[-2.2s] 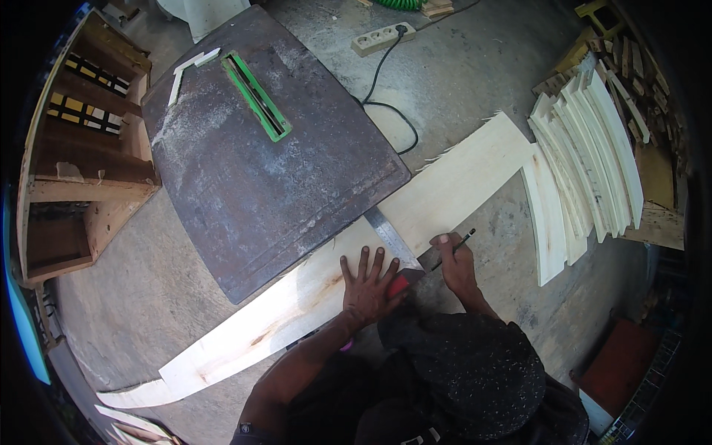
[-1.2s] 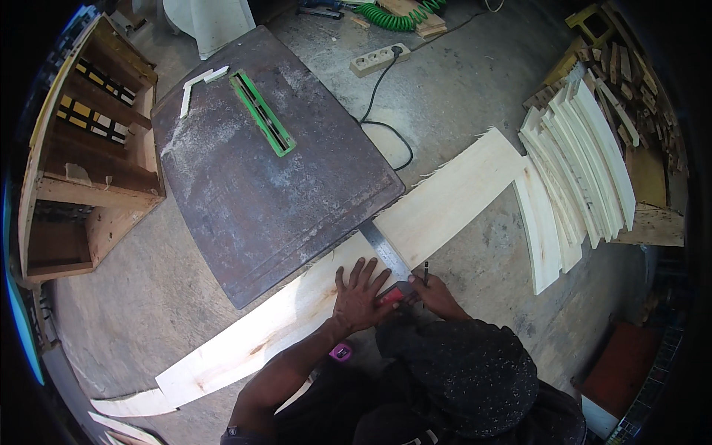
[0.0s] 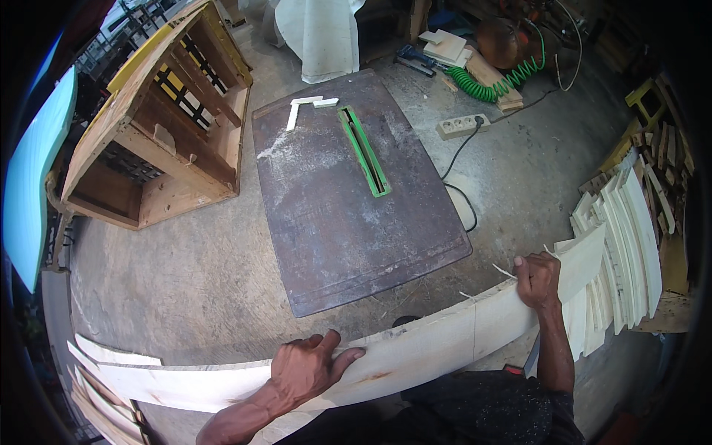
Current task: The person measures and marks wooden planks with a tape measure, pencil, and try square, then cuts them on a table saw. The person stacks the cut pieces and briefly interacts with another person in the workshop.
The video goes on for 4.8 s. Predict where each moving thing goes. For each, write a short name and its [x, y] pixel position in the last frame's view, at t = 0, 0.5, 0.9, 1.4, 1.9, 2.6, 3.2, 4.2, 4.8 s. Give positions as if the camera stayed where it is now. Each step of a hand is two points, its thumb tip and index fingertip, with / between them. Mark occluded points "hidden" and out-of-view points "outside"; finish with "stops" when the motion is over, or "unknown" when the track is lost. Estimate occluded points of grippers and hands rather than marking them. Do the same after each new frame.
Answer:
long pale wooden plank: [406, 358] [365, 268] [367, 265] [357, 251] [355, 245] [349, 233] [346, 228] [343, 219] [338, 205]
left hand: [358, 352]/[330, 343] [280, 239]/[249, 230] [263, 239]/[254, 262] [254, 226]/[243, 244] [252, 220]/[241, 239] [247, 216]/[236, 232] [249, 210]/[234, 226] [245, 200]/[228, 215] [242, 189]/[228, 200]
right hand: [513, 255]/[519, 272] [453, 159]/[461, 176] [433, 156]/[448, 178] [425, 151]/[444, 174] [425, 143]/[442, 164] [424, 140]/[439, 157] [424, 137]/[436, 151] [418, 125]/[429, 141] [413, 114]/[425, 130]

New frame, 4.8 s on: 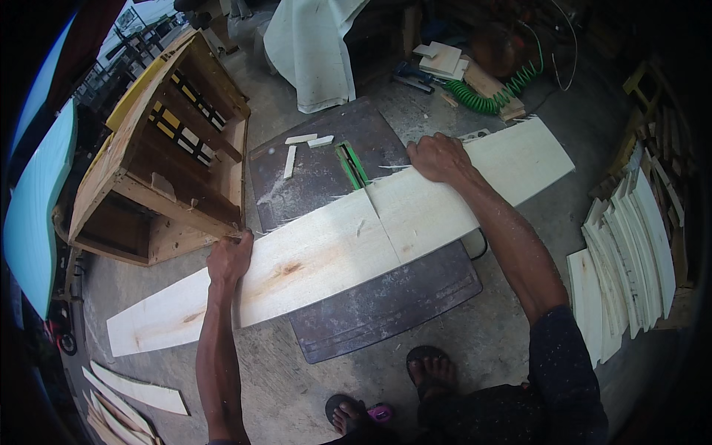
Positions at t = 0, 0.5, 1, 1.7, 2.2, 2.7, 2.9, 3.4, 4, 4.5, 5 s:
long pale wooden plank: [345, 243] [343, 233] [342, 225] [344, 216] [268, 232] [263, 299] [257, 300] [327, 321] [352, 322] [373, 284] [368, 278]
short pale wooden board: hidden hidden hidden hidden [444, 150] [542, 289] [612, 294] [669, 250] stops
left hand: [247, 233]/[235, 243] [246, 222]/[233, 236] [244, 212]/[232, 225] [244, 207]/[235, 223] [236, 202]/[224, 212] [208, 274]/[219, 292] [209, 273]/[221, 293] [274, 287]/[277, 317] [216, 313]/[227, 331] [265, 288]/[258, 284] [383, 429]/[390, 415]
right hand: [414, 144]/[428, 158] [411, 138]/[422, 150] [407, 131]/[418, 142] [410, 132]/[412, 137] [405, 122]/[405, 126] [554, 219]/[546, 245] [634, 221]/[625, 245] [537, 274]/[517, 253] [503, 289]/[497, 268] [565, 194]/[560, 192] [534, 381]/[537, 377]

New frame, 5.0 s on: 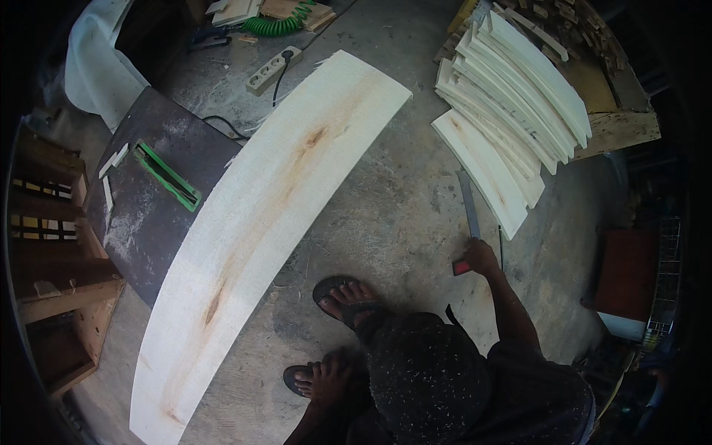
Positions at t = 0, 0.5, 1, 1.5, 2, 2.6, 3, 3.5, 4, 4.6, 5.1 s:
dark green pencil: [501, 250] [481, 234] [454, 212] [283, 328] [294, 316] [290, 312] [399, 91] [404, 53] [196, 338] [200, 308] [202, 310]
pink tape measure: [320, 368] [314, 371] [312, 360] [290, 348] [302, 337] [303, 340] [250, 410] [186, 370] [190, 368] [196, 371] [197, 372]
left hand: [349, 375]/[344, 359] [313, 358]/[311, 351] [297, 355]/[306, 346] [296, 348]/[290, 337] [306, 335]/[296, 325] [312, 339]/[302, 338] [265, 398]/[255, 384] [200, 374]/[190, 356] [207, 370]/[199, 354] [210, 372]/[203, 356] [212, 373]/[204, 358]
right hand: [462, 250]/[463, 245] [479, 251]/[484, 247] [456, 225]/[458, 228] [304, 339]/[292, 332] [304, 328]/[303, 323] [308, 333]/[307, 325] [380, 135]/[388, 127] [392, 62]/[398, 62] [202, 316]/[211, 310] [210, 301]/[229, 293] [212, 305]/[232, 296]

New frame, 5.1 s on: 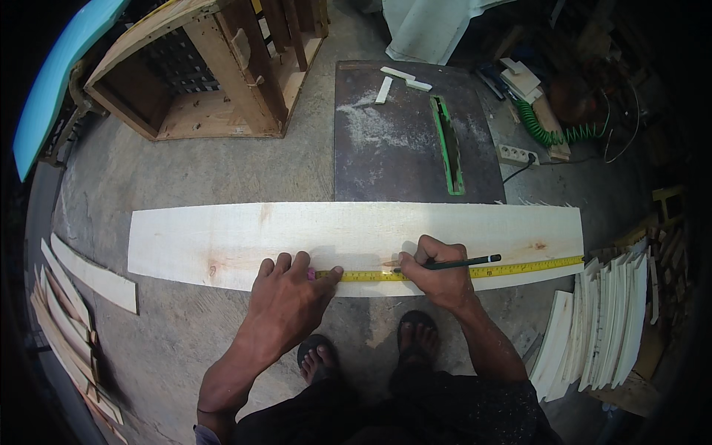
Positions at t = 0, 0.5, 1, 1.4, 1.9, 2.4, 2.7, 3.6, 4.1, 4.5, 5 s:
metal try square with red handle: [525, 366] [525, 366] [525, 366] [525, 366] [525, 366] [525, 366] [525, 366] [541, 342] [415, 231] [380, 240] [378, 232]
dark green pencil: [445, 265] [445, 265] [467, 286] [450, 267] [453, 267] [537, 310] [546, 346] [502, 308] [439, 258] [398, 294] [400, 283]
pink tape measure: [310, 274] [309, 272] [317, 274] [316, 271] [317, 272] [324, 322] [339, 351] hidden hidden hidden [358, 334]
left hand: [328, 290]/[334, 274] [328, 290]/[333, 273] [335, 293]/[339, 273] [334, 287]/[339, 270] [335, 289]/[338, 272] [346, 322]/[348, 301] [357, 358]/[355, 326] [384, 353]/[393, 333] [381, 345]/[387, 312] [358, 346]/[363, 303] [361, 335]/[379, 280]
right hand: [402, 258]/[424, 270] [403, 258]/[422, 268] [420, 268]/[439, 280] [409, 256]/[429, 270] [410, 256]/[430, 271] [533, 282]/[515, 288] [537, 346]/[541, 353] [504, 366]/[509, 359] [408, 292]/[412, 282] [378, 316]/[376, 319] [377, 305]/[381, 316]

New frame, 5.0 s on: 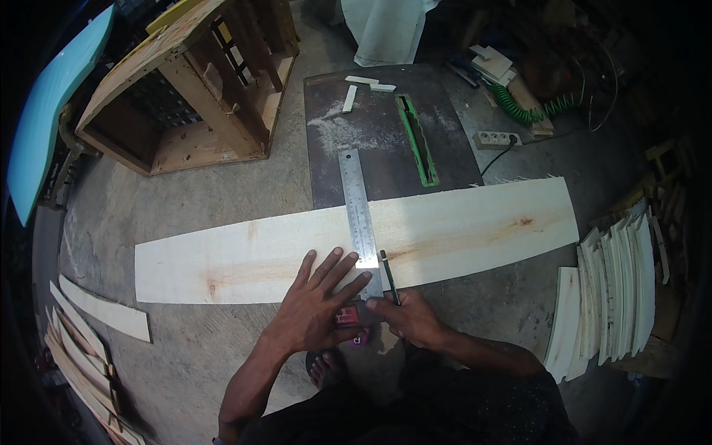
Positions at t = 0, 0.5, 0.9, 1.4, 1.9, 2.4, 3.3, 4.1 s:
long pale wooden plank: [356, 247] [356, 247] [356, 247] [356, 247] [356, 247] [373, 248] [398, 226] [394, 214]
metal try square with red handle: [360, 234] [365, 229] [363, 227] [362, 227] [362, 232] [544, 311] [505, 336] [505, 336]
dark green pencil: [390, 280] [418, 282] [406, 237] [407, 256] [396, 314] [525, 350] hidden hidden
left hand: [358, 335]/[367, 279] [358, 328]/[364, 270] [360, 326]/[364, 269] [360, 327]/[365, 269] [352, 316]/[353, 262] [285, 206]/[268, 228] [313, 182]/[292, 204] [312, 166]/[289, 189]
right hand: [370, 304]/[376, 315] [396, 287]/[397, 293] [387, 224]/[387, 214] [388, 247]/[388, 234] [374, 311]/[371, 312] [528, 332]/[519, 333] [468, 152]/[476, 176] [470, 143]/[476, 162]

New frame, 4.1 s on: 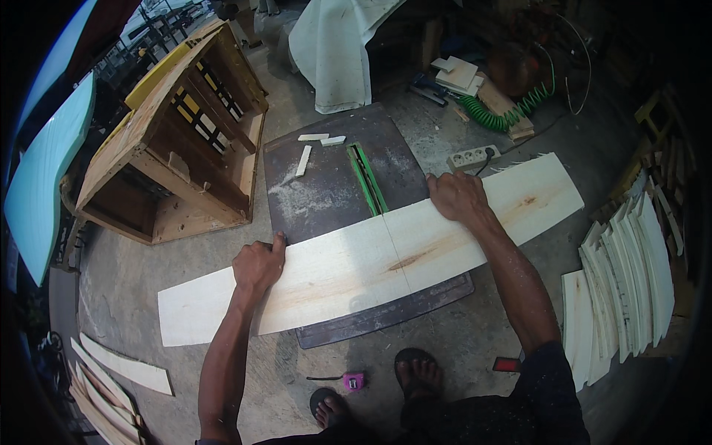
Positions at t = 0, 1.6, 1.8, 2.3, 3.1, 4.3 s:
long pale wooden plank: [373, 261] [365, 240] [365, 231] [359, 221] [286, 228] [319, 315]
short pale wooden board with knot: hidden hidden hidden hidden [456, 161] [584, 340]
left hand: [281, 234]/[267, 255] [276, 215]/[257, 235] [275, 206]/[255, 225] [274, 196]/[257, 215] [265, 182]/[251, 201] [294, 256]/[282, 285]
right hand: [432, 177]/[445, 194] [424, 164]/[434, 176] [425, 154]/[434, 168] [423, 150]/[425, 155] [411, 135]/[412, 139] [544, 294]/[529, 288]

